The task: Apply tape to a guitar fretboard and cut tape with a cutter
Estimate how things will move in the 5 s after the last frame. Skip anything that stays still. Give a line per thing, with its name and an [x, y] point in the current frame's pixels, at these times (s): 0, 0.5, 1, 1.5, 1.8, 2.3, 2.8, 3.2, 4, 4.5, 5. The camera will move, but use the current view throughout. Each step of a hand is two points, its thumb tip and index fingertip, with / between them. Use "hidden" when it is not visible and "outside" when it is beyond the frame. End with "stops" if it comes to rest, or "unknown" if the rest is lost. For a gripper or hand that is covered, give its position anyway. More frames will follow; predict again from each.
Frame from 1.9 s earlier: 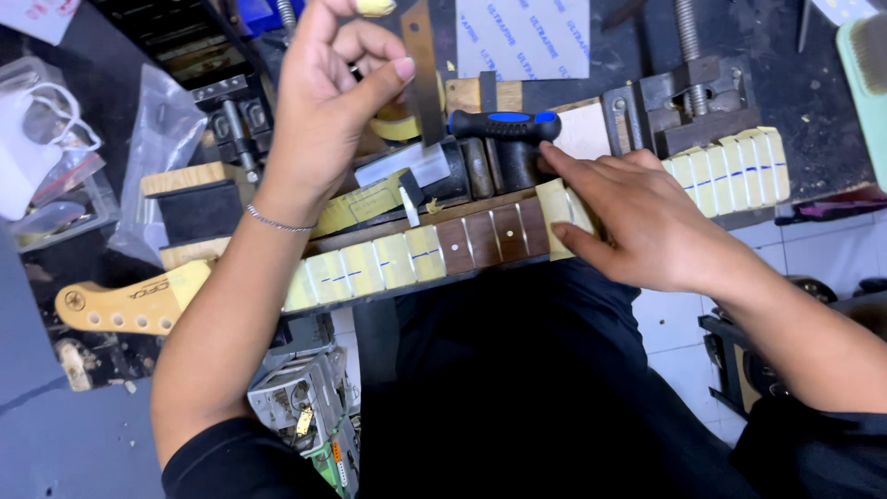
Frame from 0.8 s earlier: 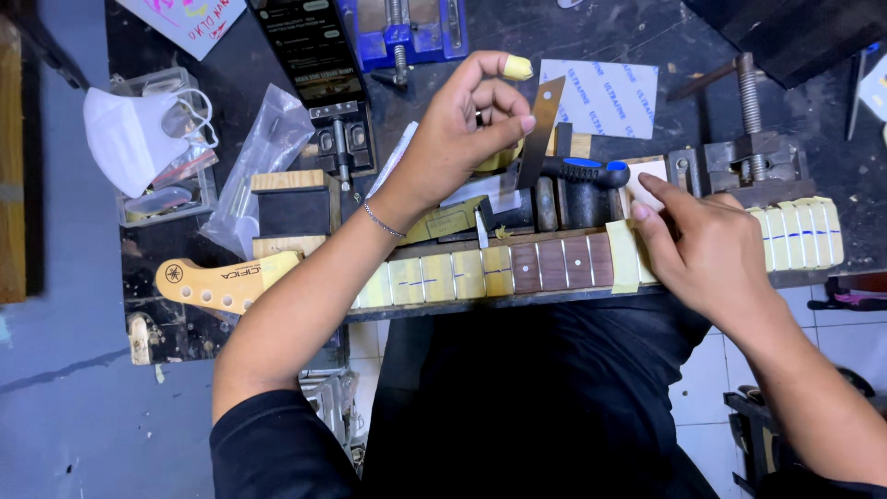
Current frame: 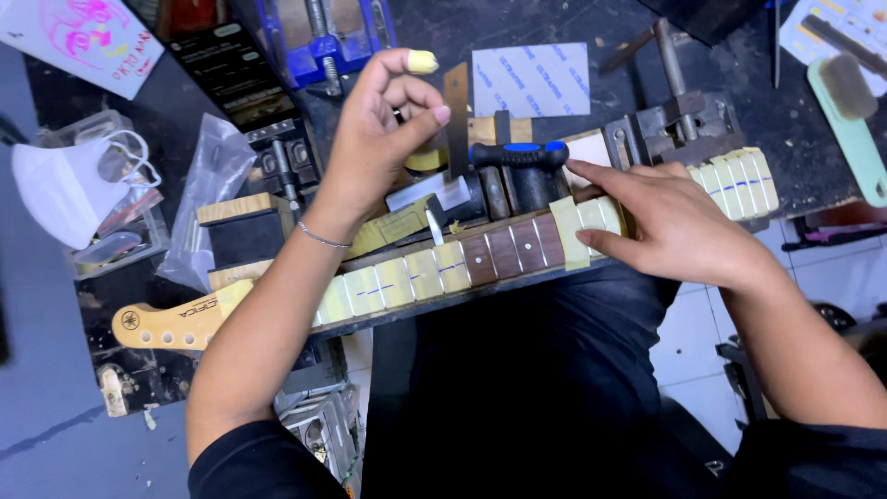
snap-off cutter blade: [456, 122] [457, 120] [456, 119] [458, 120] [455, 120] [456, 119] [459, 126] [458, 136] [512, 216] [523, 210] [561, 238]
left hand: [447, 116]/[431, 72] [449, 112]/[428, 71] [447, 108]/[427, 67] [448, 109]/[428, 70] [447, 111]/[427, 69] [447, 110]/[428, 67] [450, 114]/[433, 73] [448, 121]/[432, 80] [513, 263]/[509, 261] [506, 198]/[472, 121] [524, 195]/[522, 139]
right hand: [584, 234]/[572, 169] [573, 233]/[565, 155] [568, 221]/[562, 138] [580, 246]/[559, 159] [585, 279]/[554, 169] [579, 252]/[561, 166] [565, 208]/[555, 169] [565, 209]/[583, 162] [560, 189]/[509, 189] [538, 227]/[534, 208] [574, 272]/[579, 223]

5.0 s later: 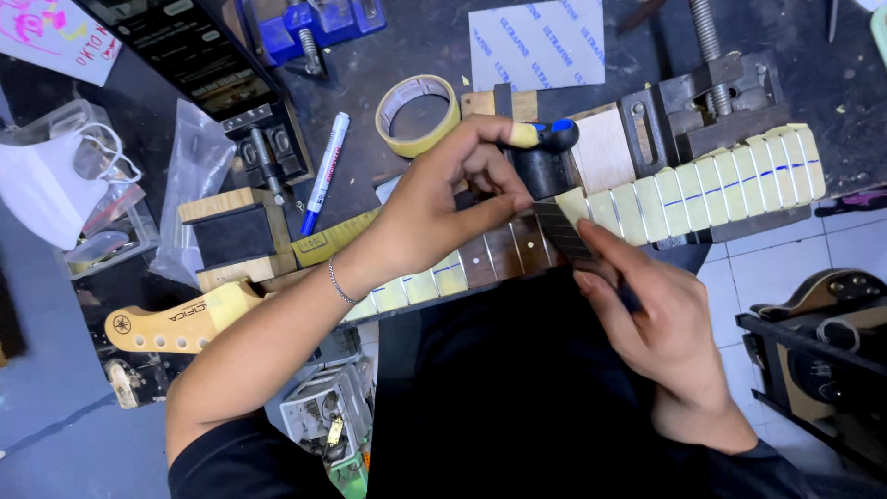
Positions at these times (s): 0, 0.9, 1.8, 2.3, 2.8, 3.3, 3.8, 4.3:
snap-off cutter blade: [565, 236] [589, 237] [590, 241] [600, 271] [607, 281] stops
left hand: [520, 193]/[517, 126] [543, 219]/[546, 171] [545, 217]/[551, 165] [544, 215]/[548, 162] [542, 210]/[546, 156] [574, 304]/[583, 289] [572, 280]/[574, 277] [564, 284]/[568, 274]
right hand: [580, 274]/[586, 219] [606, 276]/[608, 228] [614, 283]/[611, 236] [624, 315]/[620, 266] [631, 324]/[627, 277] [630, 328]/[628, 281] stops

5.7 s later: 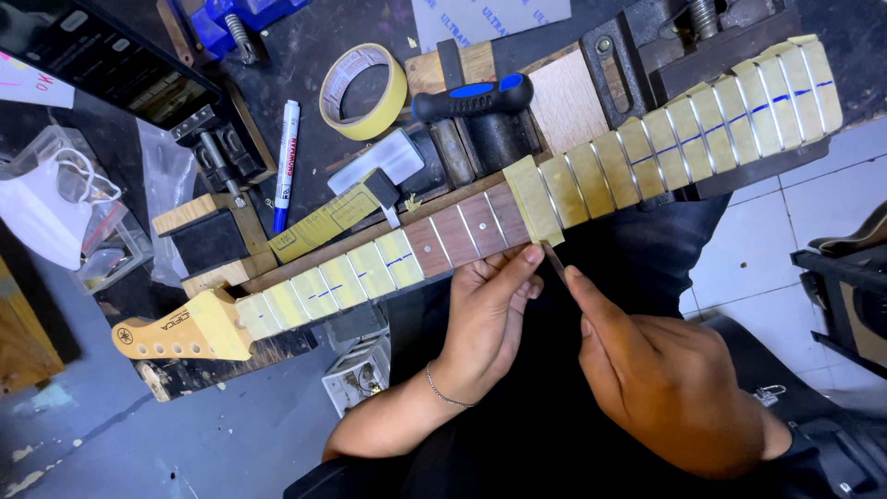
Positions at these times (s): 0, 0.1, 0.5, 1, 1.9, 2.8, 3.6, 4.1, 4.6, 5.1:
snap-off cutter blade: [560, 270] [559, 270] [564, 267] [565, 272] [571, 270] [589, 287] [588, 292] [594, 296] stops
thin masking tape offcut: hidden hidden hidden hidden hidden hidden [508, 214] [485, 157] [451, 118] [511, 196]
left hand: [537, 253]/[534, 255] [536, 252]/[534, 255] [536, 252]/[533, 259] [536, 254]/[534, 258] [524, 290]/[512, 281] [523, 253]/[522, 243] [500, 182]/[499, 155] [468, 127]/[458, 99] [438, 96]/[435, 72] [491, 218]/[492, 145]
right hand: [588, 323]/[576, 276] [590, 323]/[578, 274] [594, 313]/[583, 263] [595, 316]/[581, 267] [608, 319]/[587, 270] [612, 307]/[597, 265] [618, 317]/[600, 271] [623, 321]/[605, 275] stops

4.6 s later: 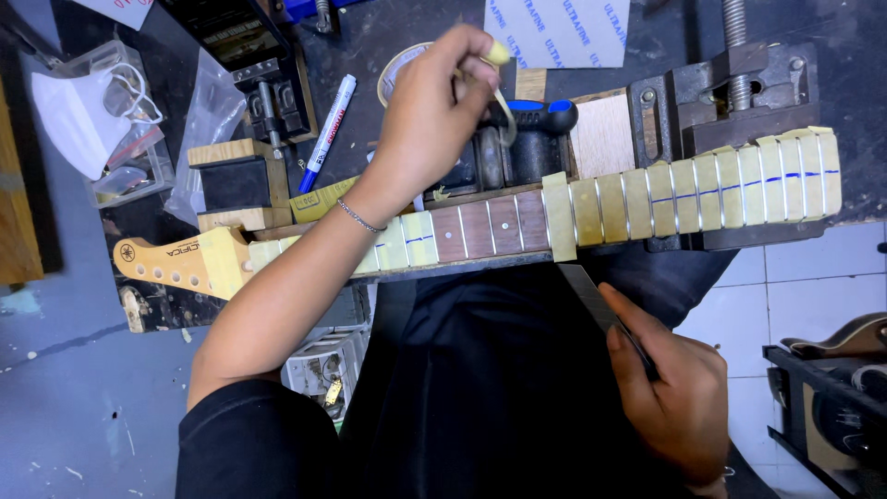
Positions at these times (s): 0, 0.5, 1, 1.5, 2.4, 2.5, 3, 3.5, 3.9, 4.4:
snap-off cutter blade: [596, 305] [598, 307] [878, 206] [836, 171] hidden hidden hidden hidden hidden hidden
thin masking tape offcut: [506, 118] [552, 189] [556, 185] [559, 180] hidden hidden hidden hidden [396, 43] hidden
left hand: [499, 95]/[503, 72] [531, 202]/[544, 142] [540, 212]/[567, 151] [533, 198]/[548, 131] [449, 100]/[456, 55] [446, 95]/[449, 57] [414, 75]/[411, 71] [391, 63]/[382, 51] [391, 48]/[391, 26] [409, 65]/[418, 59]
right hand: [615, 334]/[608, 290] [620, 337]/[610, 291] [868, 247]/outside [831, 206]/[863, 177] [865, 242]/outside [802, 228]/[871, 184] [543, 253]/[537, 168] [532, 260]/[540, 164] [547, 218]/[558, 140] [547, 198]/[530, 142]

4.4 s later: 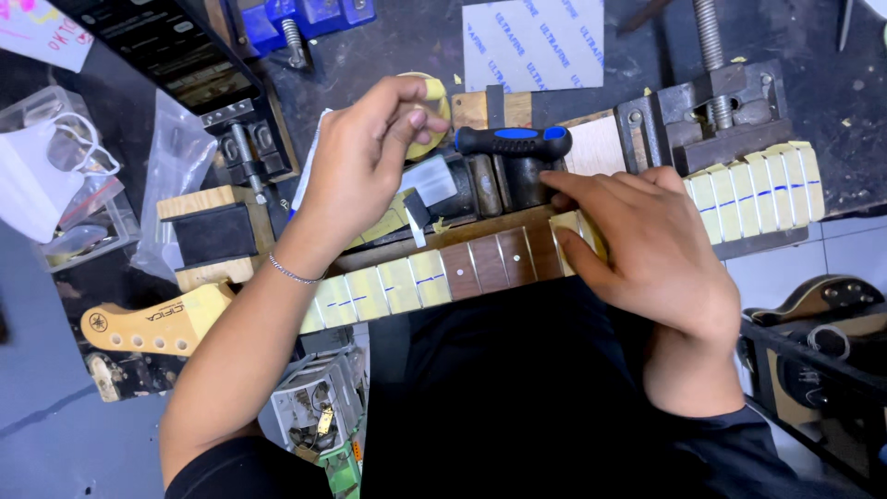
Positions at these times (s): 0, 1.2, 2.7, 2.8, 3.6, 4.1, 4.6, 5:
yellow masking tape roll: [423, 114] [407, 115] [433, 93] [436, 99] [504, 183] [445, 163] [497, 134] [514, 124]
left hand: [417, 112]/[425, 105] [420, 138]/[415, 115] [372, 99]/[364, 37] [370, 101]/[365, 40] [409, 221]/[442, 105] [387, 144]/[439, 113] [441, 216]/[420, 158] [445, 203]/[411, 168]
right hand: [567, 234]/[544, 179] [632, 183]/[619, 213] unknown

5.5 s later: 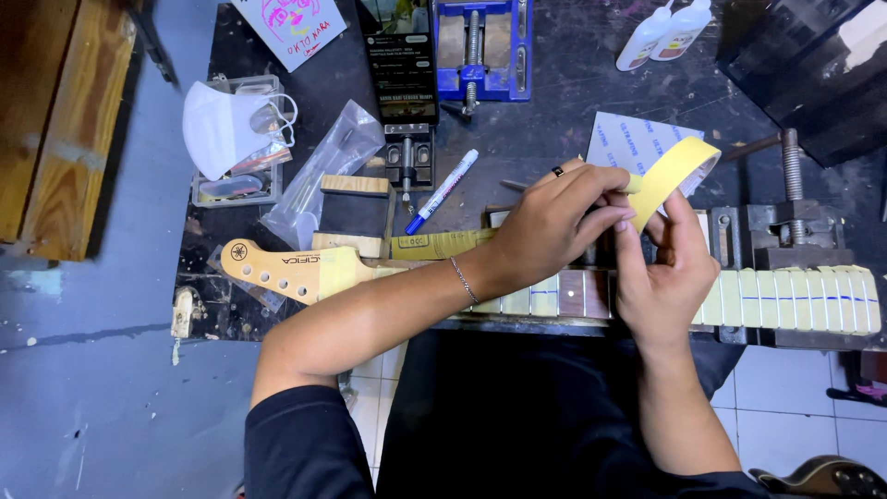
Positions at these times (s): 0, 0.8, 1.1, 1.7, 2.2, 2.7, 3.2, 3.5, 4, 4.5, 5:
yellow masking tape roll: [671, 180] [680, 185] [681, 188] [673, 190] [664, 196] [656, 193] [651, 194] [647, 192] [630, 206] [630, 312] [611, 359]
left hand: [624, 206]/[627, 187] [627, 207]/[640, 178] [623, 203]/[640, 185] [618, 198]/[638, 182] [611, 196]/[638, 181] [605, 202]/[634, 188] [613, 196]/[632, 177] [610, 205]/[622, 200] [617, 204]/[625, 189] [636, 271]/[646, 235] [629, 304]/[642, 268]
right hand: [624, 223]/[661, 177] [634, 223]/[668, 181] [629, 220]/[666, 180] [622, 219]/[655, 177] [610, 221]/[634, 183] [610, 222]/[638, 182] [611, 223]/[636, 185] [622, 219]/[639, 180] [607, 231]/[628, 193] [606, 353]/[602, 334] [600, 390]/[581, 365]

